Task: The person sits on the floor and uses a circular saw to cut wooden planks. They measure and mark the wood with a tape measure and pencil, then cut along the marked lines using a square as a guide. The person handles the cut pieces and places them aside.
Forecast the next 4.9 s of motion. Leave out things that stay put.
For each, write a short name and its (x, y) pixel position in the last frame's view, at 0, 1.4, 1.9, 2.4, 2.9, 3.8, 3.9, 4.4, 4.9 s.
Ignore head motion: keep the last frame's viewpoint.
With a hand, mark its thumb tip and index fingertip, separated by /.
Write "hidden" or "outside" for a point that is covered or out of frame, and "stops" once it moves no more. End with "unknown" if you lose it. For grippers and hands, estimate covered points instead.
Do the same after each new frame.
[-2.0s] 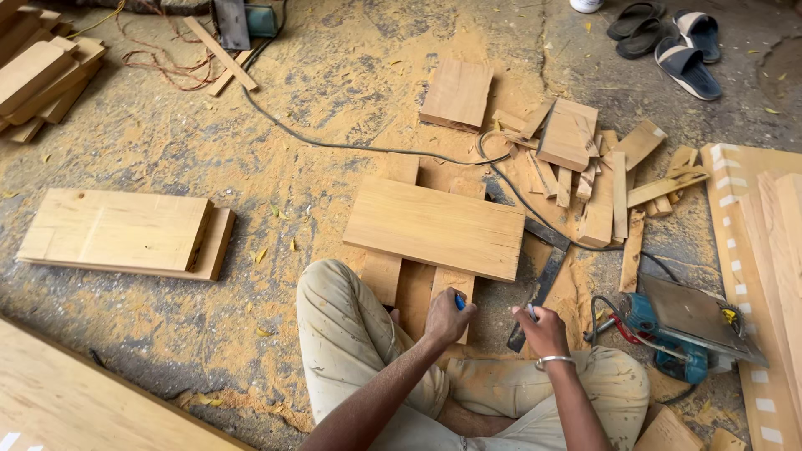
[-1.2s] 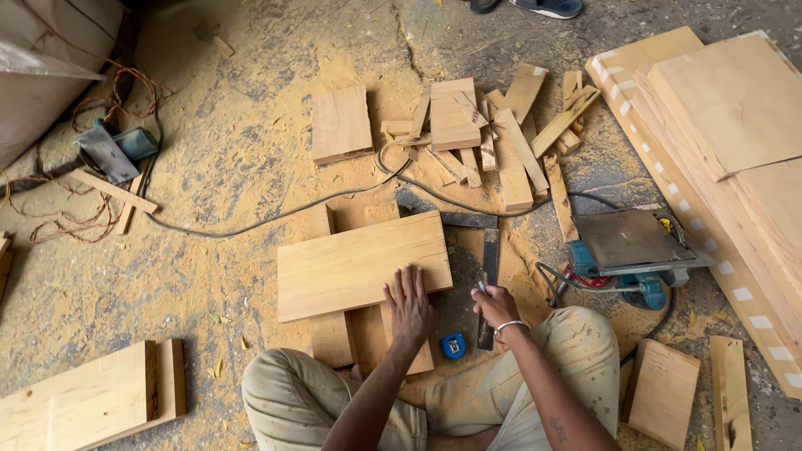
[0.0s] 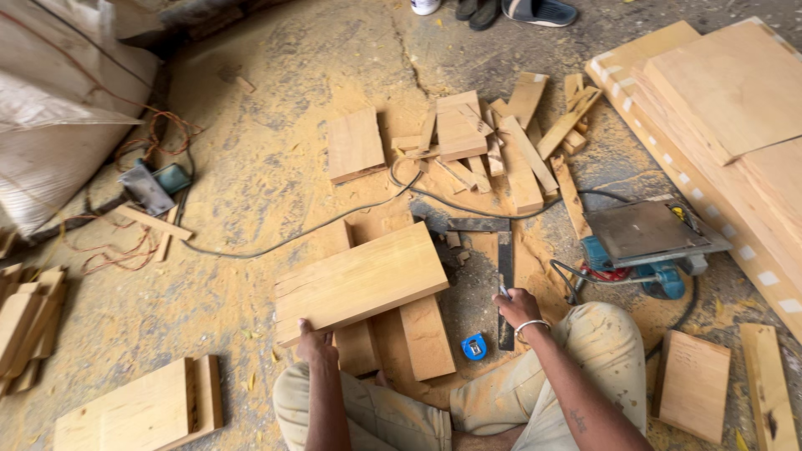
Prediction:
black metal try square: (505, 261) (479, 253) (423, 253) (436, 258) (423, 262) stops
teal circular saw: (643, 244) (643, 244) (643, 244) (643, 244) (657, 235) (429, 283) (427, 286) (413, 295) (402, 296)
blue pen: (504, 291) (508, 297) (500, 306) (496, 325) (496, 325) hidden hidden hidden hidden
left hand: (299, 318)/(307, 316) (447, 234)/(429, 206) (397, 231)/(383, 222) (411, 224)/(400, 222) (393, 227)/(380, 233) stops
right hand: (493, 295)/(502, 306) (472, 296)/(473, 276) (493, 304)/(508, 282) (751, 326)/(702, 336) (709, 269)/(681, 266) (497, 306)/(506, 320) (495, 309)/(504, 323) (482, 313)/(490, 322) (470, 308)/(481, 317)

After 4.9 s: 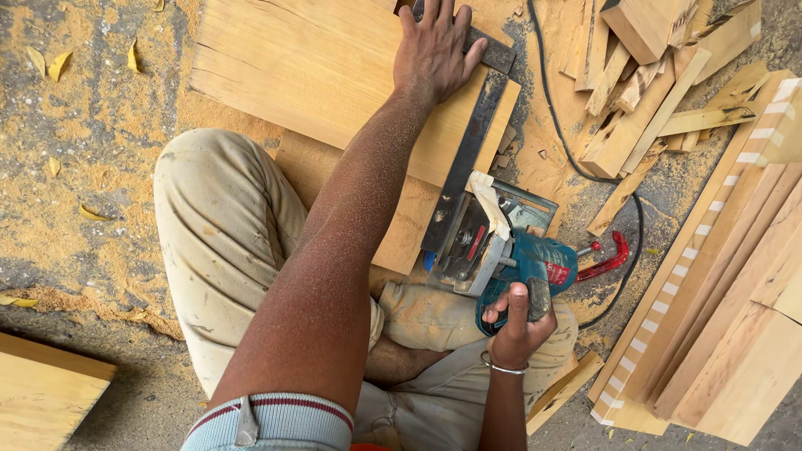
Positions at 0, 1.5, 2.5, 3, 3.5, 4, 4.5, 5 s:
teal circular saw: (504, 248) (498, 225) (514, 194) (524, 179) (536, 159) (542, 141) (549, 127) (555, 110)
right hand: (521, 285)/(511, 290) (531, 259)/(524, 265) (549, 223)/(543, 227) (557, 207)/(548, 216) (567, 183)/(556, 193) (576, 165)/(564, 177) (580, 150)/(571, 157) (584, 131)/(577, 143)

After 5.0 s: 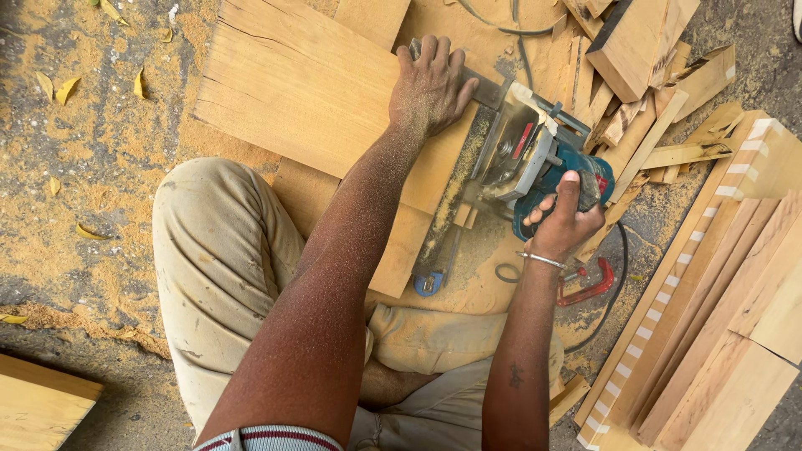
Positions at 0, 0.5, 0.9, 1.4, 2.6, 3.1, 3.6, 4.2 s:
teal circular saw: (545, 157) (555, 127) (582, 178) (576, 281) (564, 270) stops
thin wooden offcut strip: (465, 215) (465, 215) (465, 215) (465, 215) (465, 215) (452, 143) (570, 117) (594, 161)
left hand: (471, 79)/(446, 58) (467, 82)/(441, 60) (466, 70)/(437, 41) (481, 85)/(455, 63) (487, 64)/(457, 45) (489, 56)/(457, 35) (491, 59)/(459, 34) (489, 67)/(461, 35)
right hand: (571, 174)/(565, 183) (588, 129)/(573, 145) (641, 215)/(610, 219) (586, 328)/(573, 319) (450, 236)/(464, 232) (430, 186)/(429, 189) (573, 166)/(569, 173) (400, 203)/(434, 206)

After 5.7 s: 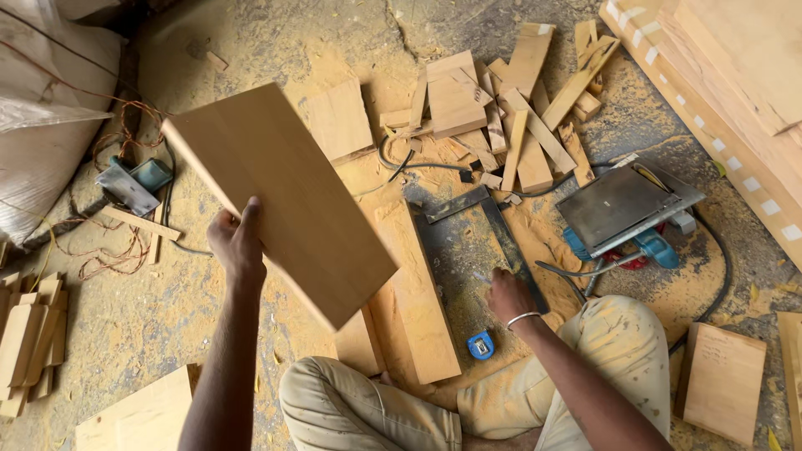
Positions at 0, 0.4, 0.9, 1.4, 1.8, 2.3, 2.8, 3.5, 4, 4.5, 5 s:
wide light wooden plank: (278, 203) (391, 267) (395, 274) stops
blue and white tape measure: (481, 346) (481, 346) (482, 342) (458, 332) (462, 341) (486, 235) (475, 235) (416, 250) stops
blue pen: hidden (477, 319) (471, 323) (465, 329) (455, 322) (489, 225) (483, 224) (412, 228) (419, 245) stops
left hand: (257, 206)/(257, 221) (369, 297)/(374, 294) (391, 330)/(399, 338) (447, 350)/(449, 339) (447, 350)/(449, 354) (312, 314)/(313, 319) (394, 305)/(370, 278) (454, 287)/(426, 257) stops
right hand: (493, 289)/(500, 284) (467, 332)/(490, 322) (486, 359)/(477, 326) (459, 324)/(462, 332) (454, 342)/(454, 338) (491, 241)/(501, 233) (485, 244)/(500, 229) (411, 215)/(421, 231) (418, 256)/(420, 254) stops

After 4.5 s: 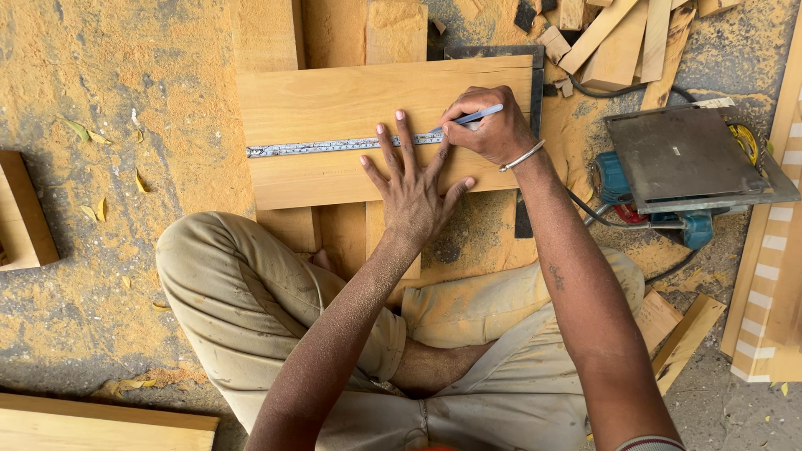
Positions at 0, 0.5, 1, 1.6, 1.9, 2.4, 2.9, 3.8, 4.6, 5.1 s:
wide light wooden plank: (386, 132) (386, 132) (386, 132) (386, 132) (386, 132) (386, 132) (408, 118) (396, 118) (387, 121) (387, 140)
black metal try square: (536, 113) (536, 113) (536, 113) (536, 113) (536, 113) (536, 113) (536, 113) (536, 113) (542, 99) (619, 101)
blue and white tape measure: (472, 125) (472, 125) (472, 125) (472, 125) (461, 130) (430, 238) (454, 243) (493, 250) stops
blue pen: (469, 118) (468, 117) (469, 117) (472, 115) (465, 119) (425, 201) (469, 204) (433, 128) (539, 158) (595, 180)
left hand: (473, 183)/(445, 132) (473, 182)/(445, 132) (473, 181)/(445, 131) (474, 182)/(446, 130) (466, 179)/(442, 123) (418, 224)/(406, 219) (298, 119)/(262, 108) (284, 106)/(251, 85) (276, 115)/(236, 97) (327, 114)/(295, 74)
right hand: (445, 126)/(445, 123) (443, 126)/(444, 122) (443, 125)/(445, 121) (446, 122)/(447, 120) (449, 140)/(460, 126) (424, 231)/(426, 208) (448, 196)/(455, 196) (407, 134)/(411, 135) (533, 155)/(560, 138) (567, 168)/(600, 169)

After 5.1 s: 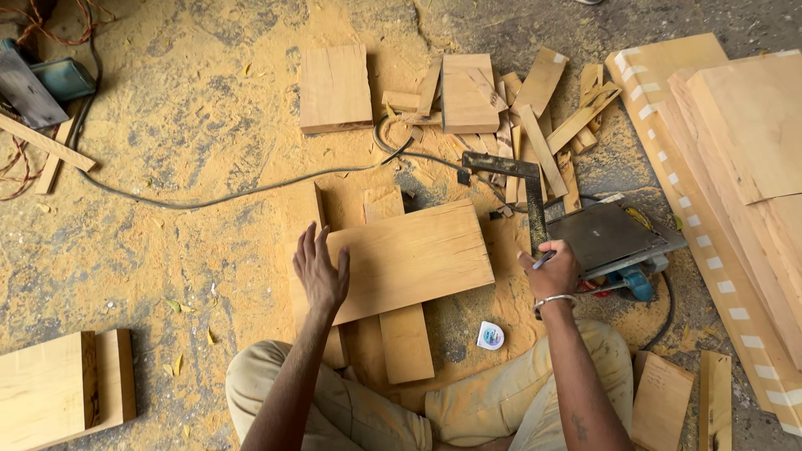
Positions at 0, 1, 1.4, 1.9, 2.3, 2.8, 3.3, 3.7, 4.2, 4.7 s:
black metal try square: (535, 207) (406, 245) (405, 250) (408, 247) (407, 248) (407, 255) stops
blue pen: (543, 259) (426, 318) (424, 323) (424, 324) (424, 324) (442, 309) (421, 223) (420, 228) (449, 324) (439, 278)
left hand: (344, 248)/(323, 228) (381, 216)/(363, 206) stops
right hand: (520, 256)/(543, 251) (411, 318)/(429, 294) (411, 318)/(428, 295) (414, 318)/(430, 296) (415, 319)/(430, 298) (429, 286)/(431, 283) (413, 220)/(414, 217) (412, 223)/(411, 219) (442, 319)/(441, 325) (430, 274)/(433, 287)

